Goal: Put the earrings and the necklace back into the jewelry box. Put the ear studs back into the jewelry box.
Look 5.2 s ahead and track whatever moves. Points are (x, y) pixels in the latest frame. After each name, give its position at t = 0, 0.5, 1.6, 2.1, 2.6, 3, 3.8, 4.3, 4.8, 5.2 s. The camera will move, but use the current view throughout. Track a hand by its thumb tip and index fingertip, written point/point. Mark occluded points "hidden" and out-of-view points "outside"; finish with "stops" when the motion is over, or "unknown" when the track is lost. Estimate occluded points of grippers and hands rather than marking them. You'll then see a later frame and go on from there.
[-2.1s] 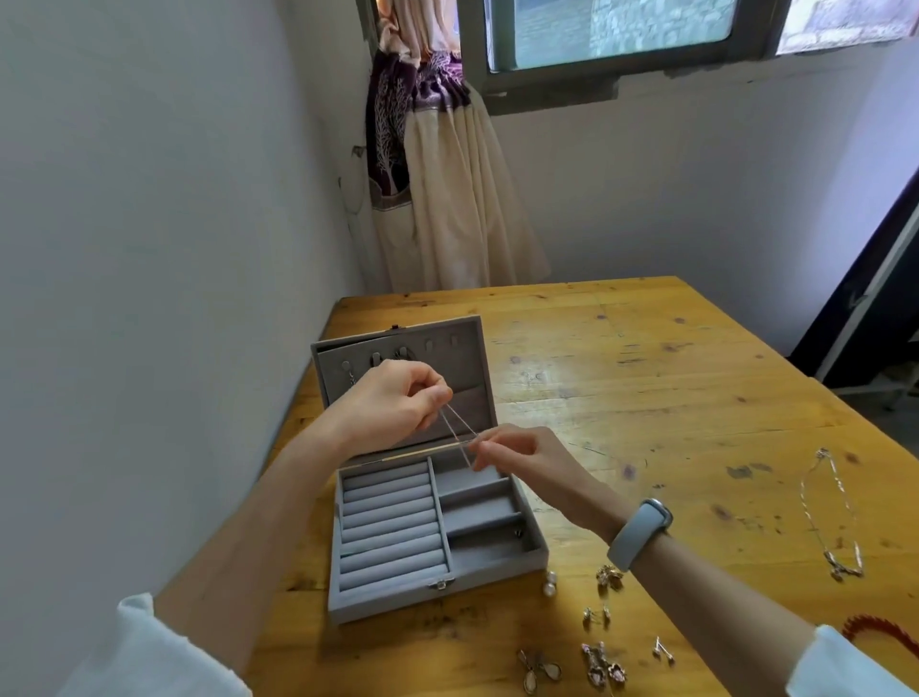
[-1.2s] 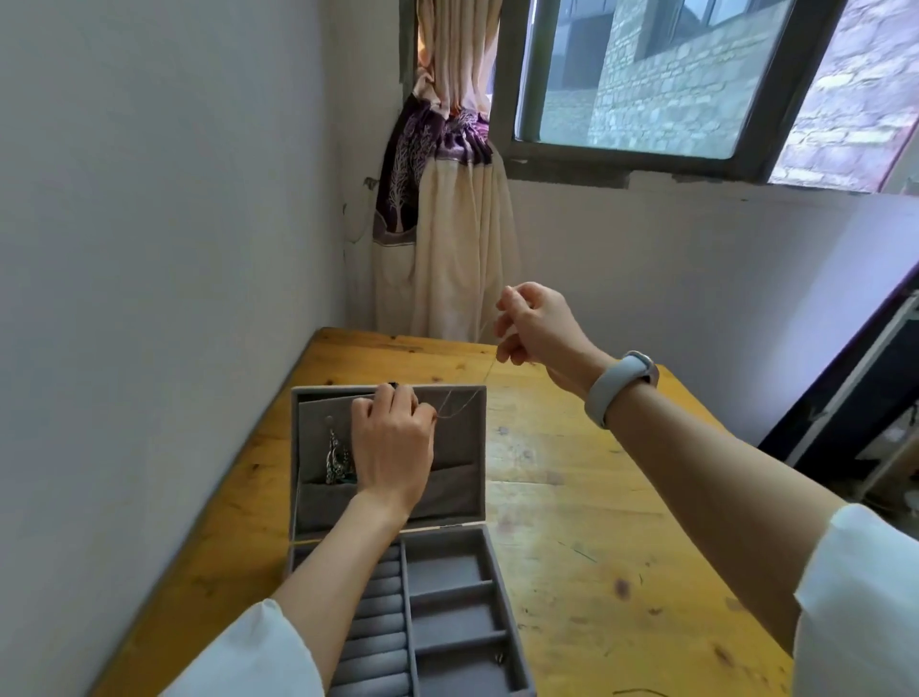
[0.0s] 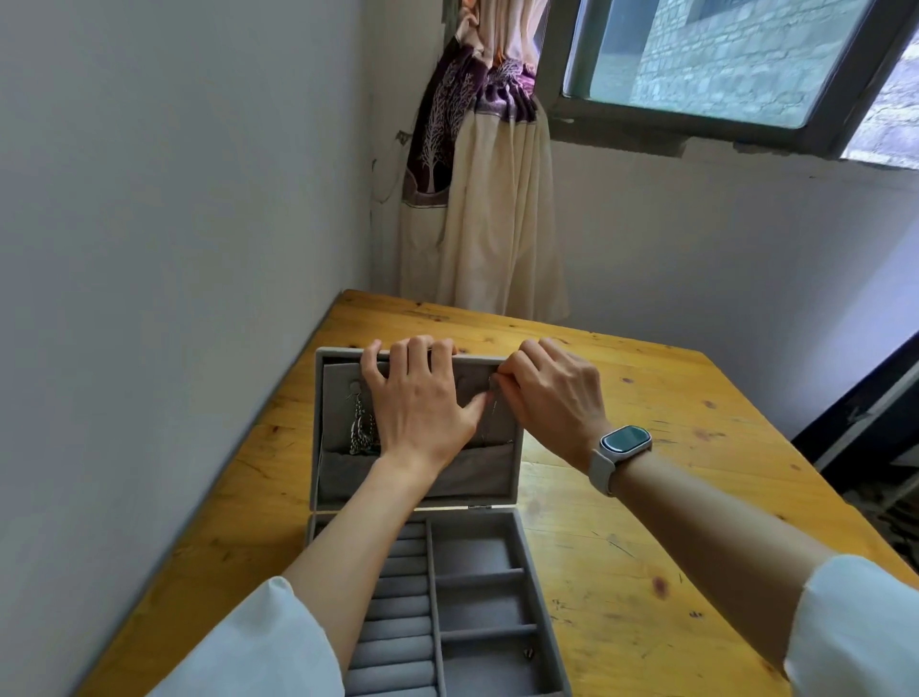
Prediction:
pearl stud earring: outside outside outside outside (429, 630) (345, 540) (330, 539) stops
pearl stud earring: outside outside outside outside (568, 630) (459, 572) (394, 530) (345, 538) stops
left hand: (486, 391)/(445, 351) (477, 402)/(448, 353) (495, 664)/(494, 624) outside (437, 632)/(448, 620) (343, 538)/(340, 524) (318, 547)/(315, 534) (311, 553)/(316, 536) (314, 553)/(317, 534) (316, 553)/(328, 517)
right hand: (501, 366)/(516, 373) (507, 367)/(520, 374) (583, 674)/(573, 659) outside (559, 624)/(564, 622) (452, 567)/(447, 548) (393, 526)/(390, 519) (352, 532)/(351, 522) (351, 529)/(351, 524) (376, 545)/(374, 514)

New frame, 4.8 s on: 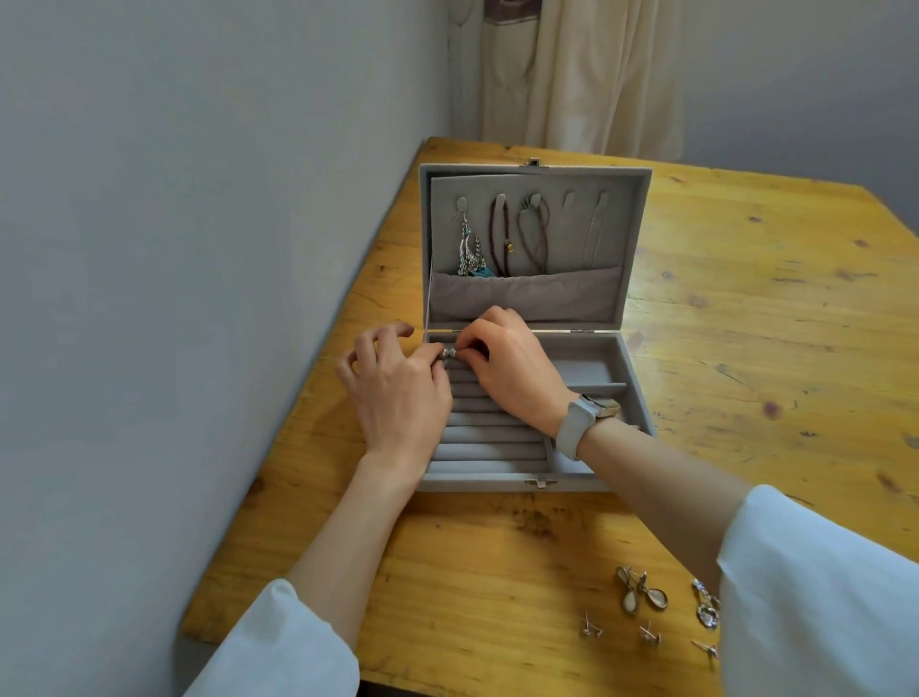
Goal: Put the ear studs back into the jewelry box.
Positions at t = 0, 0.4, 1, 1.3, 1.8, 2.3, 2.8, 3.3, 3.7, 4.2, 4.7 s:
flower pearl earring: (738, 528) (738, 528) (738, 528) (738, 528) (739, 498) (608, 418) (506, 355) stops
flower pearl earring: (775, 543) (775, 543) (775, 543) (761, 530) (826, 497) (644, 396) (597, 362) (528, 346) (518, 349) stops
left hand: (431, 362)/(432, 349) (434, 360)/(442, 332) (658, 551)/(662, 515) (697, 535)/(700, 497) (756, 502)/(750, 474) (507, 343)/(500, 326) (518, 351)/(503, 341) (501, 351)/(499, 339) (502, 353)/(498, 341) (502, 352)/(498, 338) (504, 349)/(500, 323)
right hand: (461, 345)/(461, 342) (487, 355)/(483, 329) (775, 525)/(749, 499) (740, 521)/(726, 499) (794, 487)/(778, 464) (628, 396)/(623, 376) (588, 367)/(583, 349) (523, 345)/(517, 327) (511, 351)/(512, 339) (518, 351)/(513, 334) (551, 354)/(544, 337)

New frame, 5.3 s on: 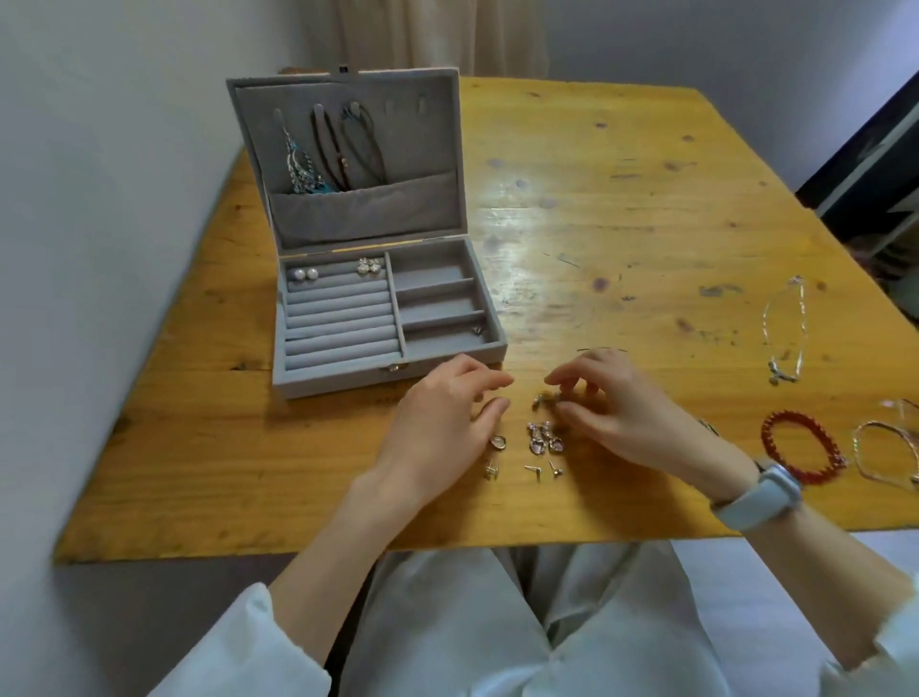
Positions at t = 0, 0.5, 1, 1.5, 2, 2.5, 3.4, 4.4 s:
small crystal stud: (536, 402) (521, 372) (337, 289) (342, 296) (336, 298) (340, 297) (336, 300) (320, 289)
small crystal stud: (553, 400) (561, 348) (465, 318) (408, 282) (338, 282) (339, 284) (325, 288) (311, 282)
left hand: (508, 395)/(514, 370) (528, 375)/(532, 359) (335, 285)/(332, 273) (338, 300)/(332, 287) (325, 305)/(327, 285) (333, 286)/(333, 278) (329, 290)/(328, 281) (393, 357)/(402, 345)
right hand: (554, 402)/(539, 383) (563, 354)/(551, 346) (470, 328)/(461, 321) (421, 291)/(408, 281) (353, 281)/(346, 278) (358, 286)/(351, 277) (343, 284)/(348, 281) (448, 344)/(431, 338)

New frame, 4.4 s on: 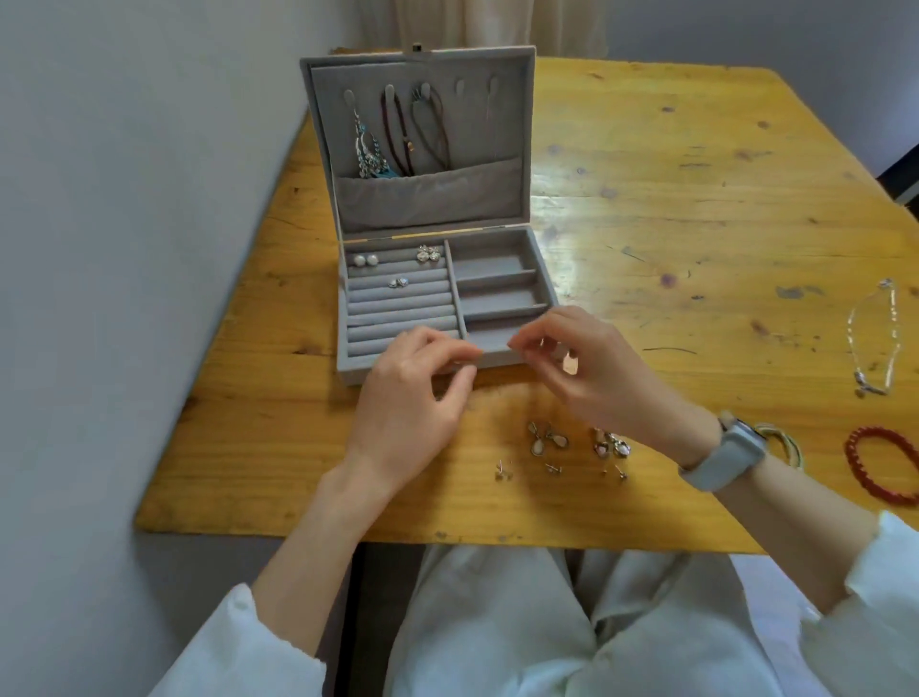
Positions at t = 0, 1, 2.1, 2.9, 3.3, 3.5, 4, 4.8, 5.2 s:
white teardrop earring: (537, 443) (373, 329) (325, 314) (327, 310) (357, 306) (374, 304) (407, 305) (386, 354) (384, 339)
white teardrop earring: (557, 438) (451, 310) (373, 343) stops
left hand: (472, 366)/(480, 353) (359, 321)/(362, 317) (320, 312)/(323, 306) (316, 307)/(320, 301) (351, 289)/(356, 283) (367, 288)/(370, 282) (360, 341)/(371, 323) (363, 352)/(370, 340) (370, 359)/(378, 341)
right hand: (527, 355)/(509, 347) (461, 295)/(448, 298) (362, 312)/(363, 319) (388, 327)/(368, 324) (367, 302)/(365, 301) (377, 297)/(374, 299) (408, 294)/(385, 274) (381, 328)/(377, 335) (376, 315)/(374, 324)

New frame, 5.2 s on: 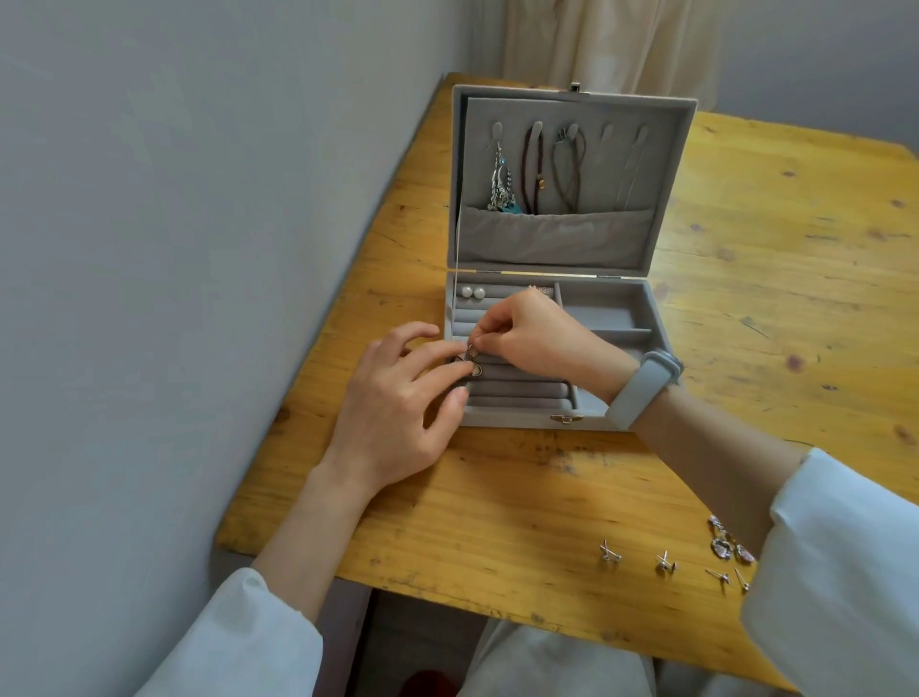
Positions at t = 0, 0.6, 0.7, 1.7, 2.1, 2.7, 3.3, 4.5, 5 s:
pink crystal drop earring: (721, 540) (721, 540) (721, 540) (721, 540) (727, 545) (680, 444) (523, 392) (503, 363) (507, 364)
pink crystal drop earring: (742, 550) (742, 550) (742, 550) (742, 550) (749, 541) (735, 420) (565, 384) (560, 363) (560, 362)
left hand: (462, 382)/(467, 363) (461, 379)/(465, 362) (461, 379)/(465, 362) (713, 501)/(709, 479) (750, 523)/(729, 501) (678, 443)/(682, 440) (514, 376)/(520, 380) (504, 350)/(507, 349) (510, 348)/(513, 346)
right hand: (466, 334)/(461, 343) (495, 340)/(474, 338) (493, 342)/(472, 338) (740, 503)/(721, 495) (739, 504)/(731, 500) (732, 415)/(720, 403) (564, 363)/(549, 361) (564, 347)/(543, 331) (571, 363)/(548, 329)

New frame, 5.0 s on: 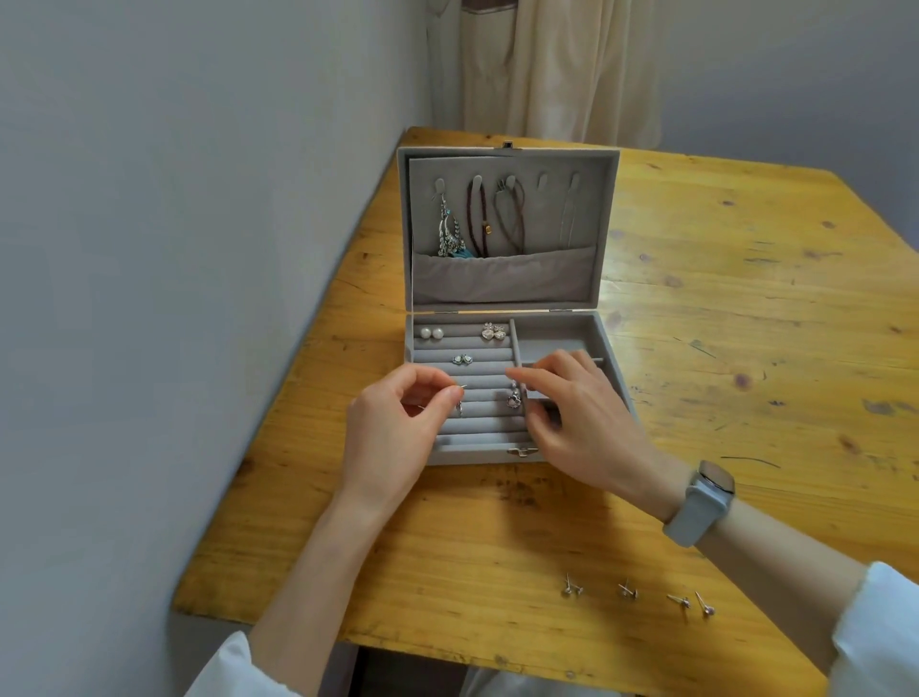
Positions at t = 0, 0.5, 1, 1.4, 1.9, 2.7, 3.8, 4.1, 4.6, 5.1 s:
pink crystal drop earring: (461, 402) (485, 396) (499, 402) stops
tiny silver stud: hidden hidden hidden hidden hidden hidden (753, 562) (753, 562) (693, 503) (471, 410)
tiny silver stud: hidden hidden hidden hidden hidden hidden (763, 567) (754, 563) (755, 472) (644, 452)
left hand: (463, 387)/(464, 385) (495, 376)/(494, 381) (507, 370)/(503, 375) (511, 355)/(512, 351) (424, 398)/(427, 378) (444, 420)/(439, 390) (747, 538)/(745, 496) (753, 548)/(747, 528) (687, 499)/(698, 490) (462, 408)/(477, 395)
right hand: (525, 397)/(503, 365) (543, 404)/(517, 387) (545, 415)/(520, 394) (547, 416)/(521, 393) (525, 406)/(500, 379) (524, 420)/(503, 399) (793, 554)/(779, 543) (757, 553)/(759, 549) (747, 476)/(743, 472) (644, 453)/(639, 450)

